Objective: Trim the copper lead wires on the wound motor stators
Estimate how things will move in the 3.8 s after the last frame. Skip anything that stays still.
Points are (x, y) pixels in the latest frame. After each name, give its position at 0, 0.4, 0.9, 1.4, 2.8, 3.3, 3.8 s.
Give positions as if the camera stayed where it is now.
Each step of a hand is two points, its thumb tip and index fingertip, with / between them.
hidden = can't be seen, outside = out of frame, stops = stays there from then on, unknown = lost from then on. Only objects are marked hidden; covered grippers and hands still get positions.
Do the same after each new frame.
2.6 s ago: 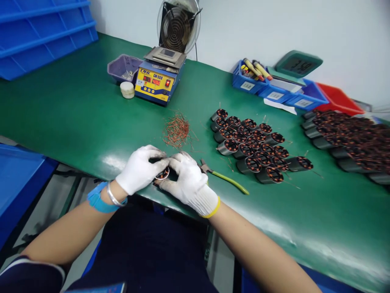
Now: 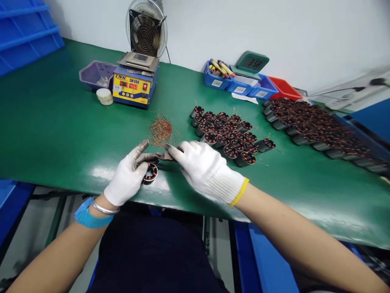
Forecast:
green-handled wire cutters: (172, 159) (170, 158) (161, 155) (162, 154) (204, 175) (204, 175) (233, 185)
copper-wound motor stator: (149, 173) (149, 172) (148, 172) (147, 172) (174, 189) (357, 181) (357, 181)
right hand: (182, 161)/(169, 149) (177, 158)/(167, 149) (168, 155)/(156, 145) (168, 155)/(159, 148) (160, 192)/(154, 183) (277, 194)/(293, 179) (249, 210)/(239, 192)

